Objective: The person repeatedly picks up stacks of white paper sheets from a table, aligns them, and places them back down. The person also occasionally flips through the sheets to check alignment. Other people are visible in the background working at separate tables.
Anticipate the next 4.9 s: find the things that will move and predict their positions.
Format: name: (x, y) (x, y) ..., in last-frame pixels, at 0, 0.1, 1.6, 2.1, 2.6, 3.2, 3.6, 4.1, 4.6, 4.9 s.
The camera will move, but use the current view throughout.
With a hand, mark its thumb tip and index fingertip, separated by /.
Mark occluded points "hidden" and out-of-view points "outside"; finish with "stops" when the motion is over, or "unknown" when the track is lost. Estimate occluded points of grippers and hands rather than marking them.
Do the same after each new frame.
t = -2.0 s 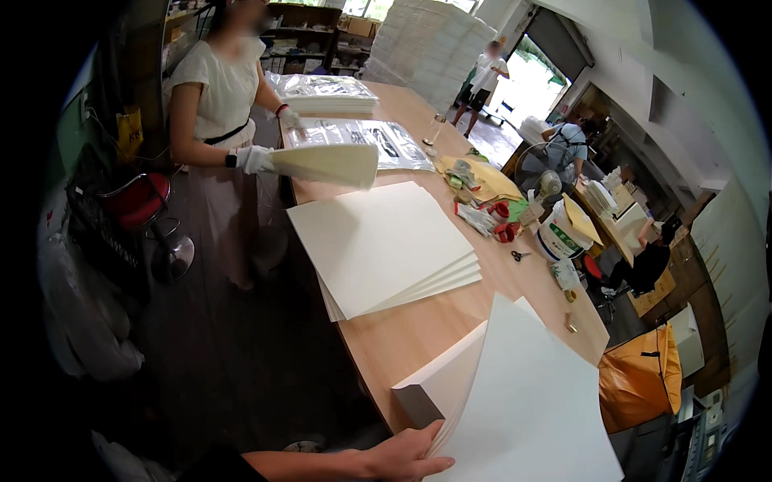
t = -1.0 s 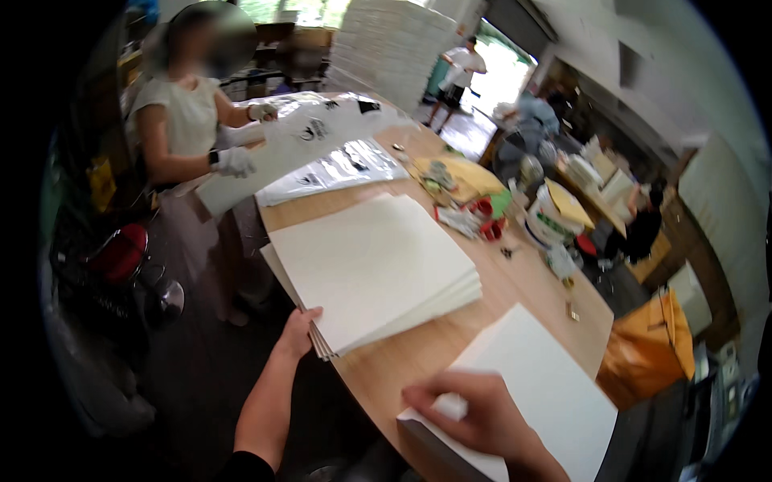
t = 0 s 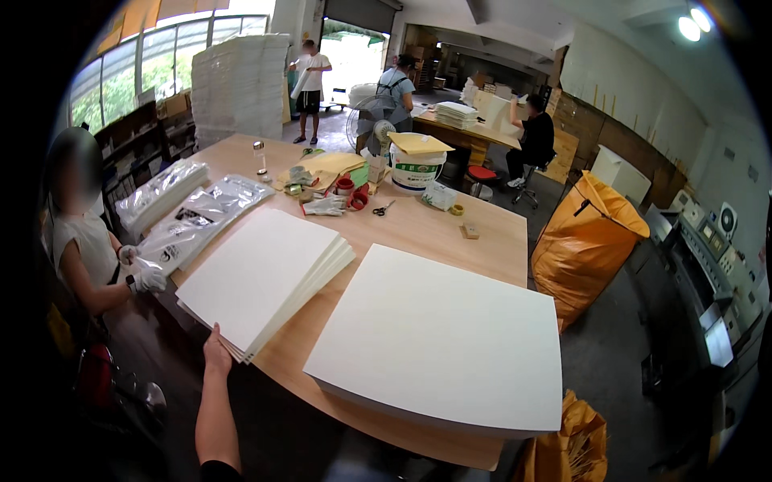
thick stack of white paper: (440, 337) (440, 337) (440, 337) (440, 337) (440, 337) (440, 337) (440, 337) (440, 337) (434, 334) (425, 329)
left hand: (218, 325)/(224, 322) (214, 348)/(210, 340) (296, 357)/(304, 346) (294, 356)/(304, 346) (292, 354)/(300, 344) (299, 354)/(301, 334) (304, 360)/(310, 340) (296, 351)/(308, 336) (298, 348)/(317, 336) (298, 357)/(317, 349)
right hand: outside outside (555, 421)/(538, 415) (559, 416)/(541, 408) (561, 415)/(544, 407) (558, 415)/(541, 405) (551, 442)/(532, 438) (575, 414)/(563, 394) (568, 415)/(559, 394) (570, 408)/(557, 394)

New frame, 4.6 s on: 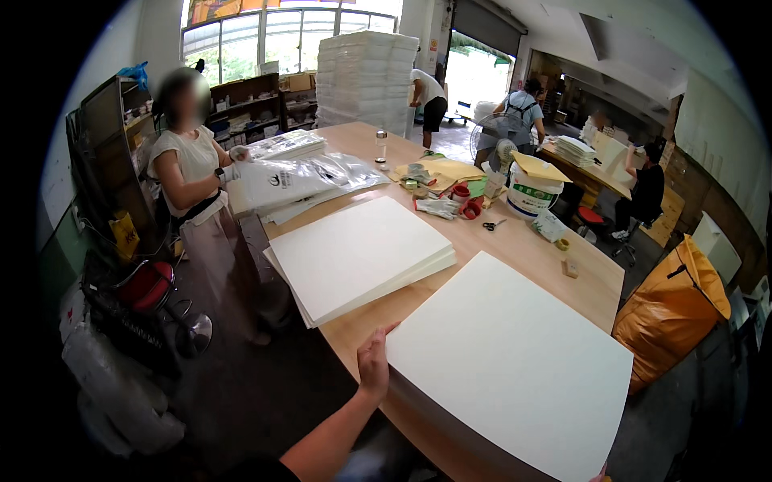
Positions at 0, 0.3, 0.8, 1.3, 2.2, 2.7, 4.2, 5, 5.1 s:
thick stack of white paper: (513, 359) (504, 353) (497, 354) (509, 458) stops
left hand: (376, 329)/(398, 325) (369, 340)/(390, 340) (358, 342)/(374, 339) (554, 446)/(564, 442) (542, 464)/(565, 440) (556, 435)/(576, 416) (547, 456)/(573, 441) (540, 454)/(577, 432) (542, 453)/(578, 431)
right hand: outside/(600, 460) (605, 476)/(599, 458) (601, 472)/(586, 465) (589, 475)/(581, 480) (616, 441)/(603, 459) (609, 435)/(596, 459) (622, 434)/(607, 456) (528, 470)/(548, 452) (530, 470)/(550, 454)

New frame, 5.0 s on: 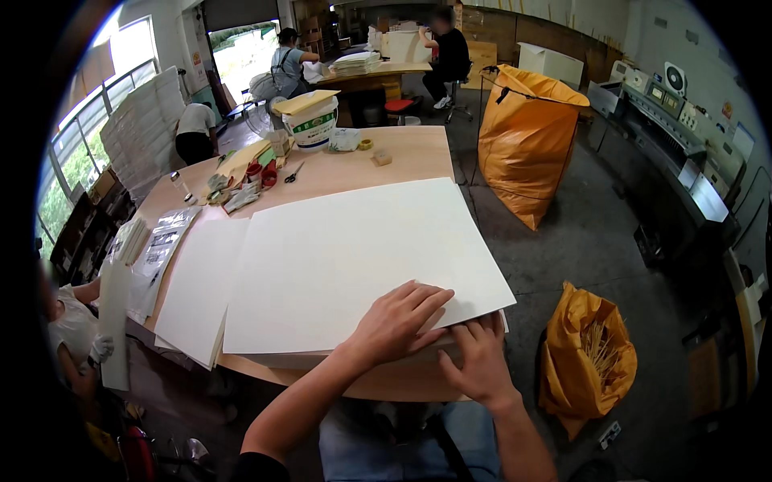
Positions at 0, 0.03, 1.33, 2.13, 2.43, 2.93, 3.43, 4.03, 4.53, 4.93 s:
left hand: (440, 332)/(452, 291) (440, 330)/(452, 289) (437, 329)/(454, 298) (430, 314)/(450, 291) (435, 333)/(449, 308) (430, 313)/(449, 297) (436, 336)/(452, 302) (441, 324)/(447, 273) (431, 306)/(466, 294) (443, 332)/(459, 301)
right hand: (443, 353)/(448, 325) (445, 352)/(451, 325) (498, 278)/(502, 304) (494, 279)/(495, 307) (500, 277)/(502, 303) (493, 283)/(496, 307) (498, 307)/(506, 317) (468, 344)/(471, 325) (482, 292)/(495, 311) (493, 280)/(496, 307)

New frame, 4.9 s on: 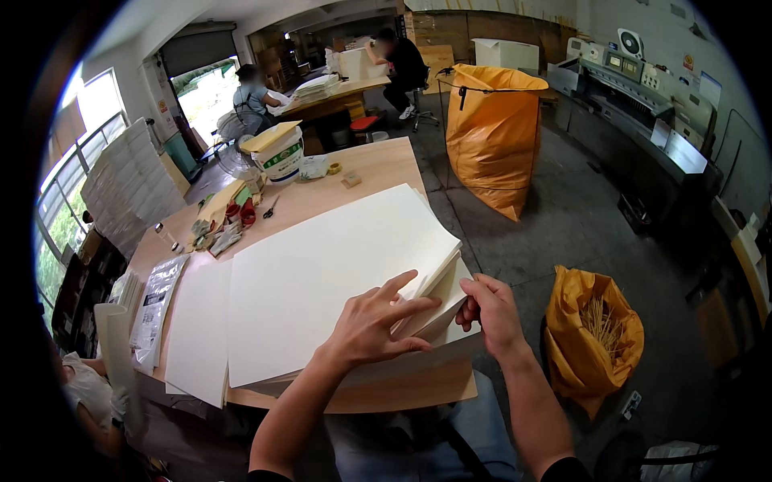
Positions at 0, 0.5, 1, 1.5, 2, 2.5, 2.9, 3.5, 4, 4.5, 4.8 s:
batch of white paper sheets: (334, 275) (336, 276) (337, 276) (335, 275) (336, 274) (336, 275) (329, 282) (351, 287) (345, 303) (259, 310) (182, 306)
left hand: (426, 337)/(436, 305) (416, 327)/(436, 301) (418, 339)/(425, 312) (417, 331)/(428, 312) (409, 320)/(431, 304) (424, 338)/(438, 308) (418, 333)/(437, 301) (268, 397)/(267, 394) (298, 404)/(310, 387) (257, 424)/(246, 407) (184, 399)/(175, 386)
right hand: (465, 279)/(472, 304) (469, 280)/(471, 306) (467, 282)/(469, 306) (467, 280)/(470, 305) (465, 285)/(472, 307) (466, 323)/(475, 317) (430, 365)/(433, 330) (448, 351)/(458, 311) (467, 354)/(472, 312) (340, 303)/(339, 293) (203, 287)/(207, 279)

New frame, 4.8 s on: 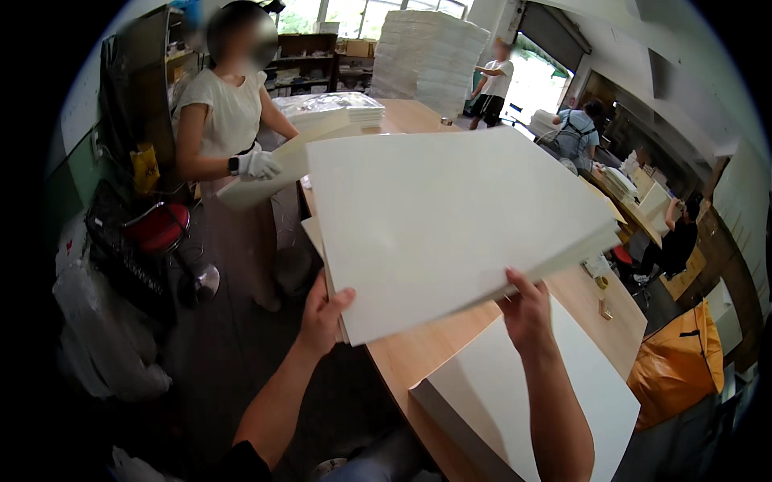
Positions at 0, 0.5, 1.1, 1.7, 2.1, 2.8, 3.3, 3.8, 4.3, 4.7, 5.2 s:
batch of white paper sheets: (446, 229) (397, 247) (428, 261) stops
thick stack of white paper: (513, 392) (513, 392) (513, 392) (574, 418) (584, 424) (582, 424) (581, 419) (579, 418) (581, 415) (564, 401) (558, 394)
left hand: (347, 292)/(348, 264) (338, 282)/(345, 276) (493, 394)/(513, 381) (556, 464)/(570, 461) outside/(579, 473) outside/(576, 475) (557, 481)/(585, 468) (566, 475)/(590, 468) outside/(582, 475) outside outside/(583, 469)
right hand: (507, 269)/(507, 260) (538, 395)/(530, 383) outside outside outside (622, 481)/outside (619, 480)/outside outside outside outside outside

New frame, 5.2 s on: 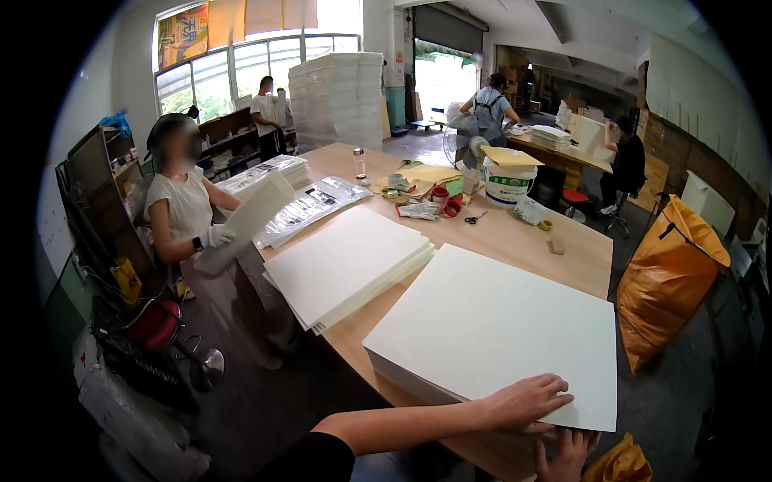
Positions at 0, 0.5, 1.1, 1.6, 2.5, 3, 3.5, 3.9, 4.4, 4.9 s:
thick stack of white paper: (497, 329) (498, 334) (517, 341) (523, 338) (523, 338) (527, 339) stops
left hand: (549, 423)/(571, 394) (555, 411)/(599, 406) (542, 433)/(566, 405) (539, 426)/(566, 402) (541, 428)/(563, 404) (539, 411)/(577, 397) (543, 421)/(560, 403) (543, 416)/(568, 399) (542, 423)/(556, 404) (532, 429)/(568, 416)
right hand: (540, 441)/(560, 421) (591, 445)/(596, 452) (611, 399)/(604, 414) (611, 399)/(600, 415) (610, 398)/(599, 413) (619, 398)/(600, 419) (609, 395)/(603, 417) (612, 394)/(601, 416) (609, 397)/(603, 417) (533, 447)/(547, 425)

